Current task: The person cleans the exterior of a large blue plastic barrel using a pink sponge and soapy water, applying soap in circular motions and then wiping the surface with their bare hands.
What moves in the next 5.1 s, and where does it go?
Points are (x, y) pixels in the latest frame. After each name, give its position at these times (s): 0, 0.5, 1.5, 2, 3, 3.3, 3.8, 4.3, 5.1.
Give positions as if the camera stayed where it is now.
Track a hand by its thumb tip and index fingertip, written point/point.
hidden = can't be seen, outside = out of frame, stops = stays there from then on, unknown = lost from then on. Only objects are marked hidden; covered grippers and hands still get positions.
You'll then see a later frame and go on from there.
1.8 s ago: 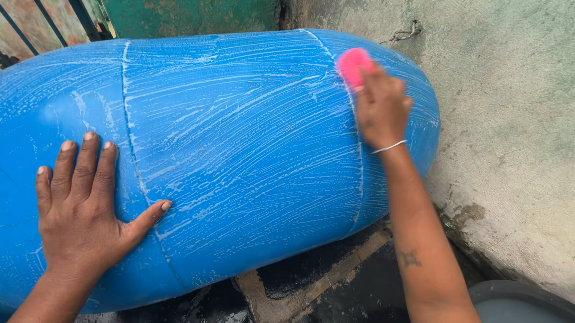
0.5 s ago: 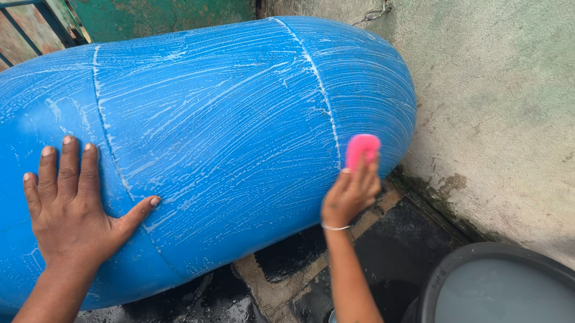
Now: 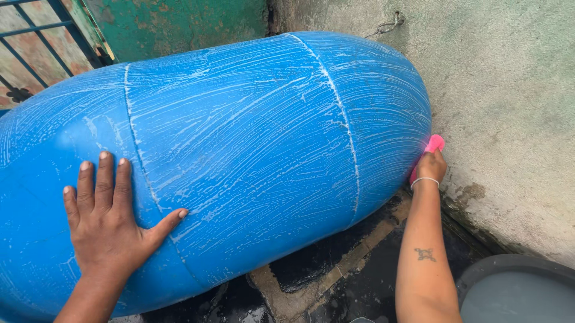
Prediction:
pink sponge: (430, 151) (220, 150) (339, 90) (97, 155) (339, 70) (52, 156) (356, 67) (47, 144) outside
left hand: (182, 216)/(125, 165) (147, 226)/(111, 169) (69, 250)/(10, 213) (65, 251)/(2, 212) (65, 254)/outside (71, 257)/(2, 219) (63, 266)/outside (63, 264)/outside (65, 267)/outside
right hand: (430, 146)/(424, 138) (231, 170)/(223, 142) (319, 100)/(332, 84) (117, 179)/(107, 149) (331, 79)/(340, 67) (75, 181)/(59, 147) (346, 76)/(353, 67) (79, 169)/(57, 135) (22, 154)/(13, 128)

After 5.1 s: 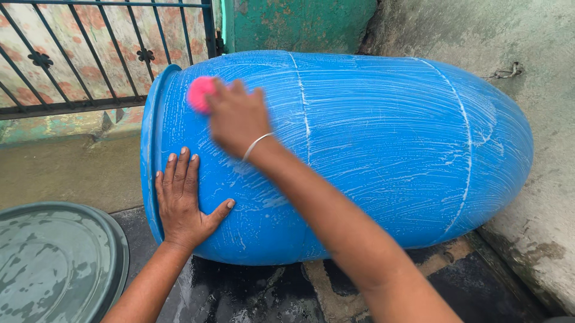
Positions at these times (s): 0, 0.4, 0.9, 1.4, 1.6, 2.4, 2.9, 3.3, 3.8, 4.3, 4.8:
pink sponge: (207, 96) (466, 72) (186, 90) (203, 244) (192, 141) (469, 174) (241, 229) (432, 152) (407, 161) (472, 158) (473, 157)
left hand: (234, 202)/(195, 156) (233, 201)/(191, 155) (209, 195)/(192, 165) (157, 179)/(167, 176) (161, 179)/(171, 170) (167, 170)/(156, 166) (163, 172)/(150, 168) (163, 178)/(143, 169) (281, 140)/(255, 105) (330, 143)/(312, 106) (427, 210)/(438, 175)
right hand: (223, 110)/(221, 90) (458, 83)/(468, 81) (177, 102)/(178, 90) (204, 264)/(188, 248) (204, 160)/(190, 141) (455, 186)/(473, 168) (252, 247)/(241, 232) (420, 163)/(433, 141) (401, 180)/(410, 157) (461, 174)/(472, 155) (461, 173)/(474, 154)

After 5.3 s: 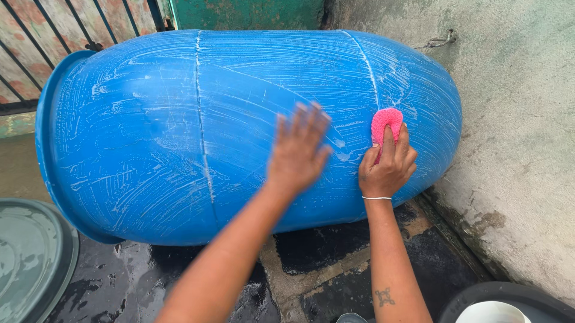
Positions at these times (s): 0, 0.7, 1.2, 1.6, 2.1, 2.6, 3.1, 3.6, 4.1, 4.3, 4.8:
pink sponge: (386, 129) (392, 131) (434, 166) (246, 155) (436, 139) (388, 102) (399, 110) (467, 133) (347, 153) (426, 151) (434, 151)
left hand: (328, 150)/(325, 117) (305, 121)/(291, 89) (239, 98)/(213, 65) (236, 104)/(206, 67) (245, 107)/(216, 70) (234, 113)/(205, 74) (241, 107)/(211, 67) (248, 118)/(217, 78) (250, 111)/(220, 69) (254, 114)/(224, 72) (127, 171)/(64, 171)
right hand: (376, 147)/(387, 127) (381, 147)/(394, 127) (425, 171)/(433, 166) (242, 178)/(249, 148) (426, 146)/(439, 133) (380, 117)/(391, 98) (384, 123)/(397, 112) (463, 136)/(466, 128) (334, 168)/(346, 151) (419, 155)/(425, 148) (433, 148)/(456, 149)

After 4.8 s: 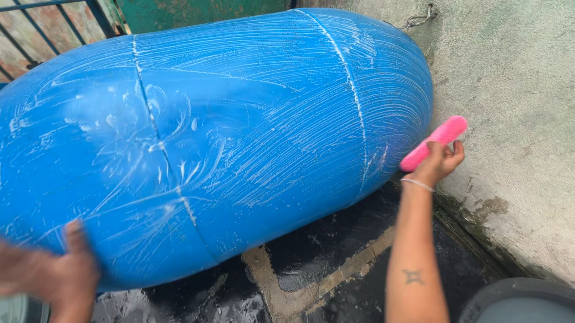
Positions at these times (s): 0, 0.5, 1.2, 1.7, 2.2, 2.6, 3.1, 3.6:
large blue plastic barrel: (216, 142) (195, 143) (218, 164) (208, 191) stops
pink sponge: (434, 144) (456, 136) (554, 149) (246, 149) (470, 165) (118, 231) (245, 134) (370, 115)
left hand: (74, 224)/outside (49, 219)/(53, 236) outside outside outside outside outside outside
right hand: (433, 141)/(458, 138) (466, 125)/(454, 120) (565, 130)/(546, 125) (220, 183)/(239, 142) (447, 167)/(495, 145) (56, 293)/outside (226, 179)/(225, 141) (366, 129)/(388, 95)

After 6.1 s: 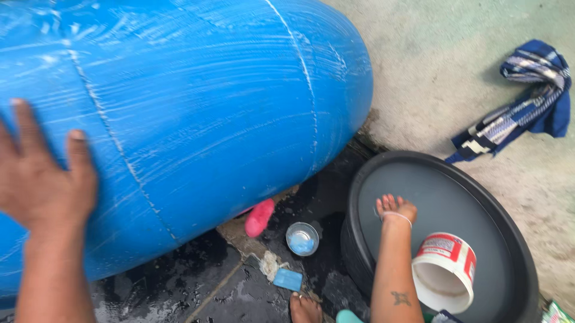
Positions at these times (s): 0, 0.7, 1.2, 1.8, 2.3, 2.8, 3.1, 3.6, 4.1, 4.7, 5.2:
right hand: (405, 196)/(397, 191) (313, 41)/(328, 36) (132, 31)/outside outside (321, 9)/(328, 16) (62, 1)/outside outside (134, 127)/(141, 75) (231, 64)/(246, 36) (234, 62)/(253, 36) (237, 67)/(256, 39)

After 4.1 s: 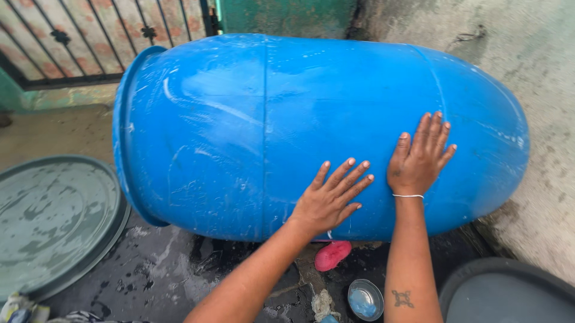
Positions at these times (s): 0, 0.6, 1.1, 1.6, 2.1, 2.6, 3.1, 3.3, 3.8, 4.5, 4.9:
left hand: (360, 199)/(367, 166) (318, 174)/(313, 136) (247, 182)/(224, 157) (243, 184)/(217, 162) (224, 161)/(196, 139) (192, 141)/(161, 122) (224, 129)/(199, 100) (310, 174)/(303, 136) (291, 134)/(277, 94) (337, 162)/(340, 117) (247, 48)/(222, 32)
right hand: (405, 133)/(429, 114) (409, 132)/(435, 116) (410, 137)/(436, 119) (402, 141)/(430, 123) (405, 149)/(433, 128) (399, 146)/(426, 125) (406, 148)/(434, 127) (406, 147)/(432, 126) (407, 147)/(435, 125) (409, 150)/(435, 127) (410, 152)/(437, 130)

